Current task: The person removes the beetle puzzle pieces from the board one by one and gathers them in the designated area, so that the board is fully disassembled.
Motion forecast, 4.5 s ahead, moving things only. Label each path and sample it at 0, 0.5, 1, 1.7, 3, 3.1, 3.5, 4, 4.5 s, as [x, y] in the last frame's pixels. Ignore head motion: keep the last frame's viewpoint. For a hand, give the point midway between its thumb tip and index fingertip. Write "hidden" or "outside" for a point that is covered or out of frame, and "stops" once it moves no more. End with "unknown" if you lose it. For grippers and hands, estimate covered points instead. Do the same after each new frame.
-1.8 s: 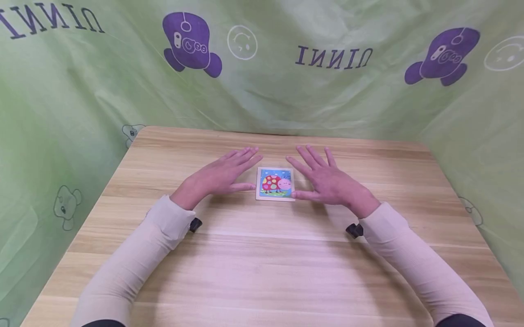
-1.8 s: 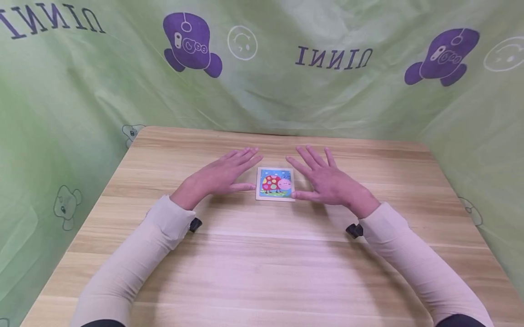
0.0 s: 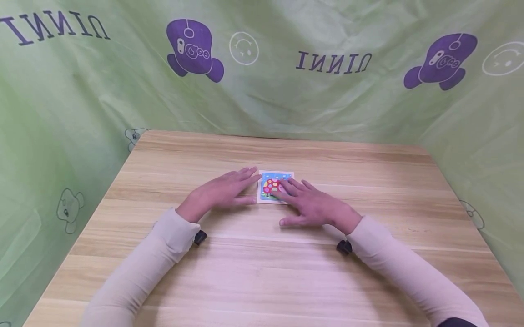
left hand: [258, 188] [260, 185] [262, 179] [263, 177] [266, 176] [265, 176] [265, 176] [264, 175] [262, 172]

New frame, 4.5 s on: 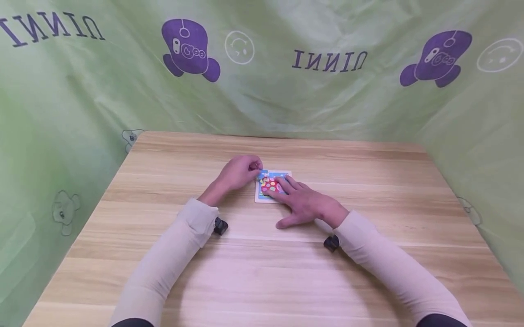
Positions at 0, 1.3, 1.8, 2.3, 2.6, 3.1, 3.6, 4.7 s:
blue corner puzzle piece with red patch: [264, 174] [214, 170] [199, 171] stops
left hand: [259, 172] [210, 166] [194, 166] [194, 166] [196, 166] [217, 167] [257, 172] [271, 177]

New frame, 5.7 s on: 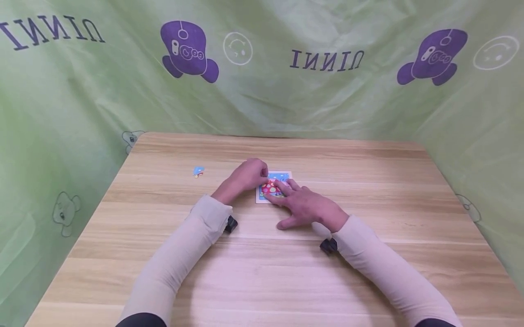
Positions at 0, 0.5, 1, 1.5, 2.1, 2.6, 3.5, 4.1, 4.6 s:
blue edge puzzle piece with red patch: [274, 177] [274, 177] [274, 177] [274, 177] [275, 175] [274, 170] [249, 171] [233, 171] [221, 168]
left hand: [267, 179] [266, 178] [267, 178] [268, 176] [273, 172] [271, 166] [245, 168] [228, 167] [215, 164]

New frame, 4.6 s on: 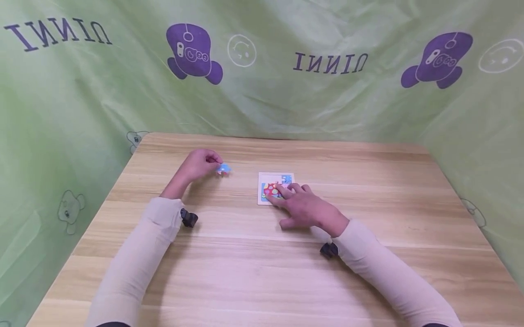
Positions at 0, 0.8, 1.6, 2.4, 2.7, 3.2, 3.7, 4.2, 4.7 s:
left hand: [218, 165] [210, 167] [208, 168] [218, 166] [228, 167] [242, 170] [259, 172] [278, 172] [278, 174]

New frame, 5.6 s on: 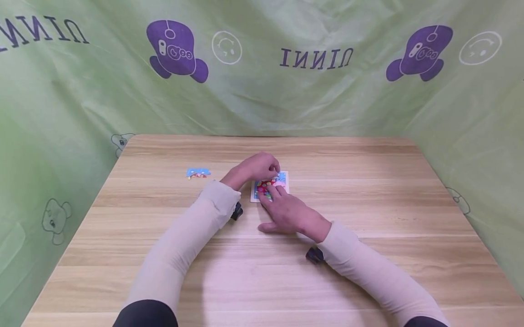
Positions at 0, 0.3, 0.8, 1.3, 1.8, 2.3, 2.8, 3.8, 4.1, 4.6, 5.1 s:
blue corner puzzle piece with plain back: [282, 177] [282, 177] [281, 176] [282, 176] [281, 175] [282, 175] [282, 175] [281, 176] [280, 177] [259, 183] [255, 182]
left hand: [278, 174] [279, 175] [279, 175] [279, 175] [278, 172] [279, 173] [280, 174] [278, 174] [278, 172] [264, 176] [259, 182]

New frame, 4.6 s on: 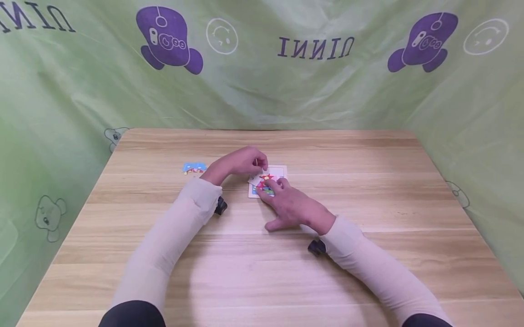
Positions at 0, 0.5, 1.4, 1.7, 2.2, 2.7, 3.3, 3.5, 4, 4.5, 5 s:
blue corner puzzle piece with plain back: [257, 179] [253, 178] [246, 175] [240, 174] [220, 172] [203, 173] [198, 176] [198, 177] [201, 175] [205, 178] [209, 181]
left hand: [262, 171] [256, 177] [249, 170] [242, 170] [222, 167] [206, 167] [199, 169] [198, 171] [201, 168] [204, 171] [206, 177]

